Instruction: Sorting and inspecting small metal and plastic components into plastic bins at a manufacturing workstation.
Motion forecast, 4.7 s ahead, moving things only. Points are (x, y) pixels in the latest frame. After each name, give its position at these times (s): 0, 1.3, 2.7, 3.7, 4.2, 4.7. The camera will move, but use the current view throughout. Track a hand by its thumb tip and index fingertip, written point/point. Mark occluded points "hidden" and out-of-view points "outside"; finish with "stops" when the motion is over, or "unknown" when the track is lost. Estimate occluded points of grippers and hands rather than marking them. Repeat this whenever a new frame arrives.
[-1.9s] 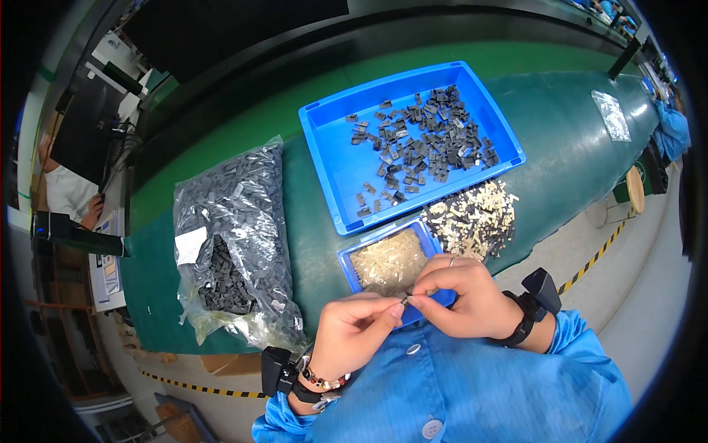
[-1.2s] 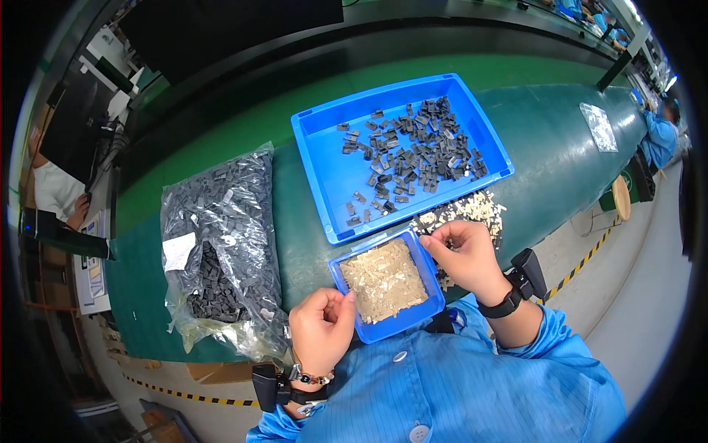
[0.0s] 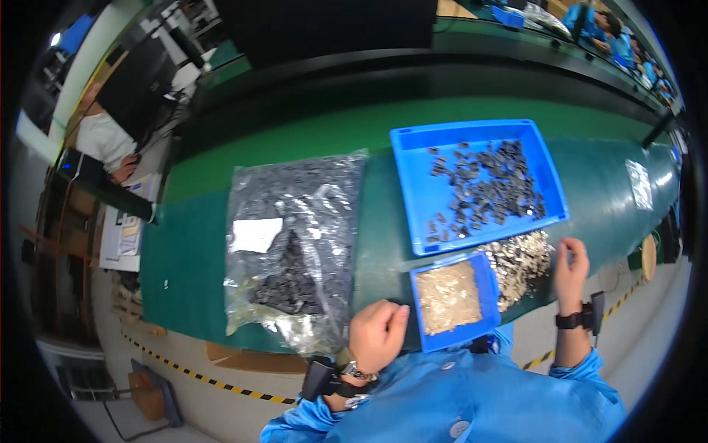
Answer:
left hand: (405, 308)/(396, 319) (369, 287)/(367, 284) (349, 274)/(349, 274) (365, 286)/(368, 280) (325, 307)/(336, 300) (289, 237)/(256, 218)

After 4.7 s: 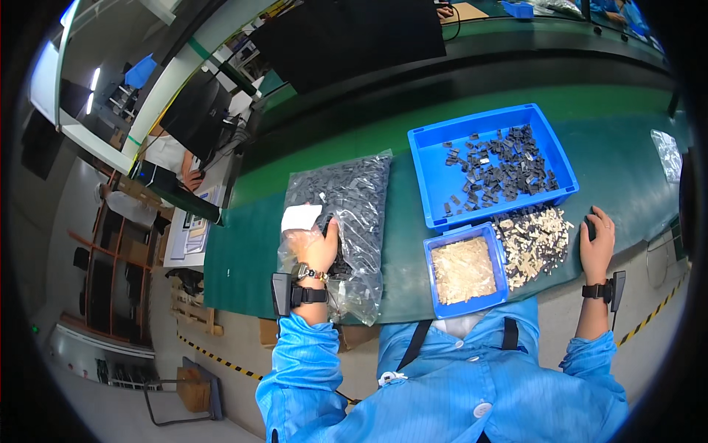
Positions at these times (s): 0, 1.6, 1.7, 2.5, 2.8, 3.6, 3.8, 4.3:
small black adhesive strip: hidden hidden hidden hidden (554, 224) (515, 243) (505, 248) (470, 262)
left hand: (334, 224)/(307, 209) (427, 299)/(423, 286) (426, 299)/(423, 286) (427, 300)/(424, 286) (429, 298)/(425, 285) (454, 268)/(458, 257) (450, 268)/(455, 259) (462, 274)/(464, 271)
right hand: (587, 226)/(591, 218) (572, 227)/(571, 223) (572, 227)/(571, 224) (557, 233)/(557, 229) (558, 224)/(559, 224) (469, 272)/(461, 266) (465, 274)/(457, 267) (473, 273)/(468, 268)

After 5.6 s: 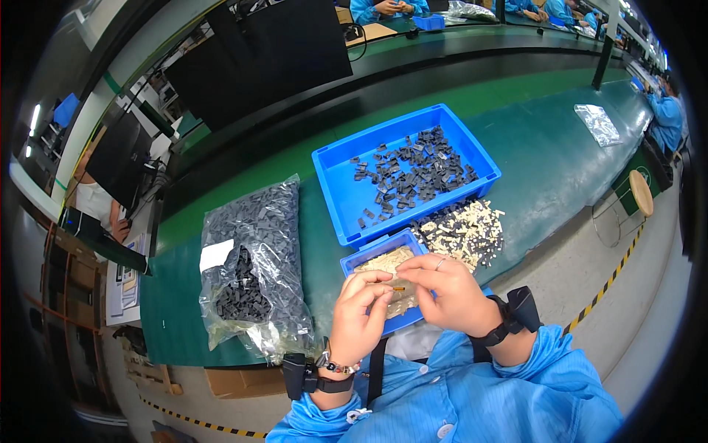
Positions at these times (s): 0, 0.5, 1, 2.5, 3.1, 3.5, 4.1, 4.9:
small black adhesive strip: (398, 288) (398, 294) (397, 299) (402, 312) hidden hidden hidden hidden
left hand: (389, 294)/(388, 291) (387, 298)/(385, 292) (390, 302)/(392, 296) (399, 320)/(403, 315) (377, 313)/(375, 309) (378, 315)/(375, 311) (376, 319)/(374, 314) (376, 319)/(373, 316)
right hand: (412, 284)/(403, 277) (413, 297)/(409, 294) (410, 302)/(403, 301) (410, 315)/(413, 313) (433, 250)/(441, 256) (426, 252)/(439, 256) (500, 217)/(501, 211) (496, 212)/(496, 213)

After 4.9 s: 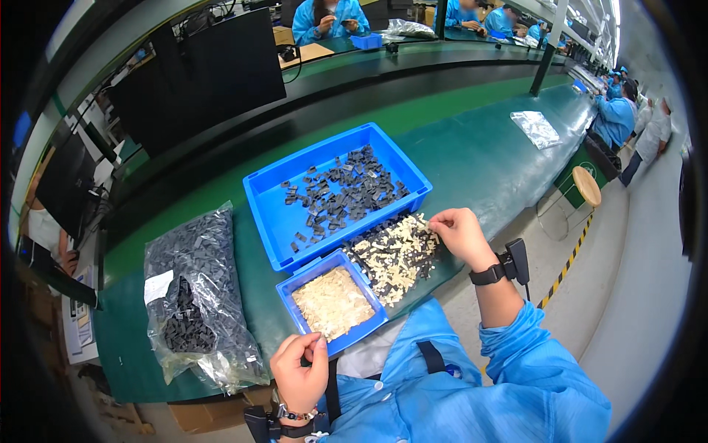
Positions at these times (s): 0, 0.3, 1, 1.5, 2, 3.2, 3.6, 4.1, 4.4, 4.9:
small black adhesive strip: hidden (424, 221) (338, 335) (340, 330) (326, 320) (334, 322) (348, 307) (330, 324) (344, 332) hidden
left hand: (320, 342)/(317, 339) (315, 342)/(313, 340) (341, 341)/(344, 335) (340, 335)/(340, 331) (323, 329)/(325, 326) (328, 331)/(329, 329) (311, 327)/(310, 318) (332, 335)/(338, 332) (339, 342)/(348, 338) (310, 332)/(305, 331)
right hand: (431, 225)/(431, 226) (428, 225)/(427, 225) (363, 337)/(352, 335) (354, 333)/(347, 329) (350, 308)/(343, 306) (344, 330)/(341, 329) (358, 313)/(357, 313) (356, 336)/(346, 331) (353, 337)/(352, 331) (378, 275)/(384, 282)

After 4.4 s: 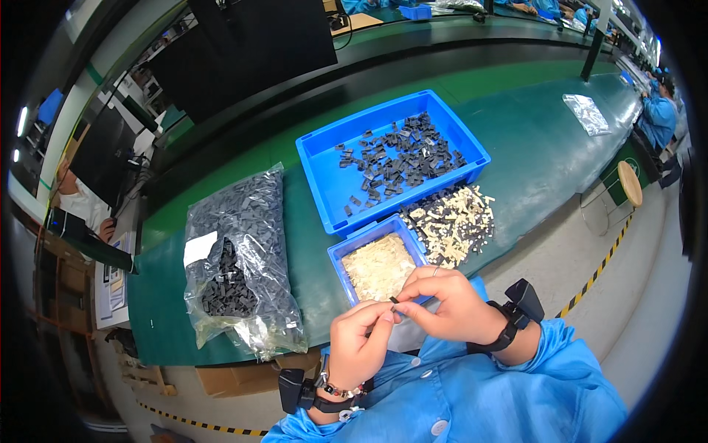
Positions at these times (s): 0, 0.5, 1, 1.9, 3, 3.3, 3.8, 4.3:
small black adhesive strip: hidden hidden hidden hidden (386, 297) (385, 297) (373, 287) (385, 290)
left hand: (388, 312)/(396, 308) (357, 299)/(352, 298) (360, 299)/(354, 298) (356, 301)/(350, 302) (386, 304)/(388, 301) (383, 301)/(384, 300) (367, 295)/(365, 296) (381, 299)/(376, 298)
right hand: (403, 307)/(402, 301) (432, 245)/(437, 252) (425, 249)/(436, 254) (457, 220)/(458, 211) (399, 301)/(391, 297) (400, 302)/(392, 295) (397, 282)/(390, 277) (390, 300)/(387, 299)

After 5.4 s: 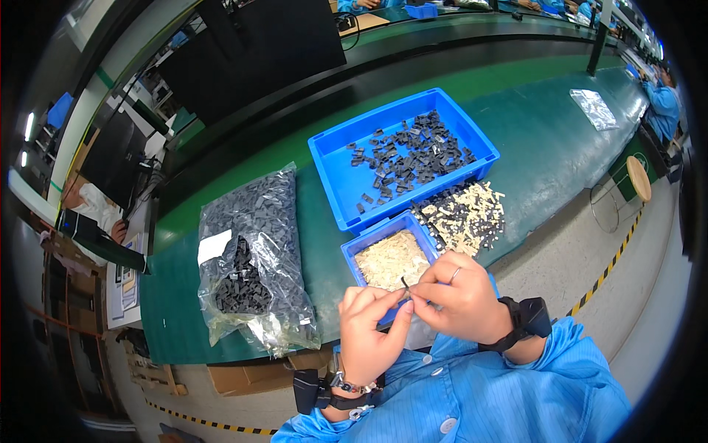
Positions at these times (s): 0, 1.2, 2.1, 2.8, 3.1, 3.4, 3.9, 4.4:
left hand: (400, 303)/(399, 293) (406, 312)/(404, 302) (399, 310)/(399, 296) (392, 307)/(388, 291) (393, 307)/(389, 291) (390, 307)/(386, 291) (386, 312)/(383, 296) (383, 297)/(377, 287)
right hand: (418, 298)/(416, 292) (434, 292)/(433, 285) (441, 294)/(441, 291) (440, 258)/(451, 264) (439, 259)/(452, 261) (454, 241)/(464, 241) (446, 220)/(451, 219) (434, 211)/(434, 207)

